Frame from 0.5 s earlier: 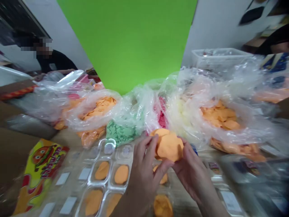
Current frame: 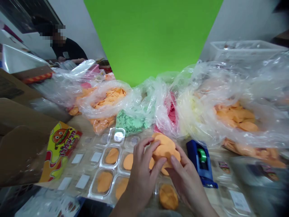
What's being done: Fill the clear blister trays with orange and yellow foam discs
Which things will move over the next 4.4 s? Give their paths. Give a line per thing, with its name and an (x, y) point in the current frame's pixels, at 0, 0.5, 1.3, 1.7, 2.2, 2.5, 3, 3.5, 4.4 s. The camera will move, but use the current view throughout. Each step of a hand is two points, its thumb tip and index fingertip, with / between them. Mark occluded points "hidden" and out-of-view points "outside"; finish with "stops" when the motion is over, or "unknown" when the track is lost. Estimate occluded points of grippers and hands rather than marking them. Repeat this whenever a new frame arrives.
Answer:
stack of orange foam discs: (165, 151) (167, 153) (157, 160) (152, 163) (143, 167) (146, 174) (152, 170) (145, 166) (151, 160)
orange foam disc: hidden (150, 169) (94, 157) stops
orange foam disc: hidden hidden hidden hidden (134, 173) (84, 177) (82, 184) stops
left hand: (160, 159)/(160, 145) (148, 168)/(147, 160) (98, 166)/(101, 160) (135, 166)/(136, 150) (131, 174)/(126, 177) (77, 176)/(81, 173) (81, 179)/(82, 175) (135, 178)/(134, 161) (143, 202)/(149, 197)
right hand: (173, 152)/(169, 141) (176, 145)/(167, 143) unknown

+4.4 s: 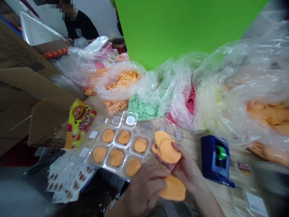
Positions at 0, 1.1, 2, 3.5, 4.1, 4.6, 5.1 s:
stack of orange foam discs: (167, 148) (168, 153) (174, 149) hidden hidden hidden hidden
orange foam disc: (172, 188) hidden (95, 132) stops
left hand: (160, 186)/(166, 183) (104, 132)/(105, 128) (76, 155)/(75, 151) unknown
right hand: (171, 145)/(164, 140) (176, 146)/(170, 142) (176, 149)/(174, 141) outside (244, 107)/(247, 102) (223, 91)/(223, 90) (218, 92)/(219, 89)

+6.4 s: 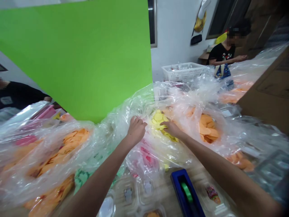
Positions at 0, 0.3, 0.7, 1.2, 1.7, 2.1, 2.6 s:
stack of yellow foam discs: hidden (173, 123) (165, 195) outside outside outside outside
left hand: (145, 127)/(147, 126) (150, 128)/(154, 121) (141, 169)/(145, 164) outside outside outside outside
right hand: (161, 126)/(160, 124) (169, 118)/(166, 118) (156, 188)/(151, 180) (174, 213)/(174, 205) outside/(155, 213) (156, 208)/(146, 211) outside

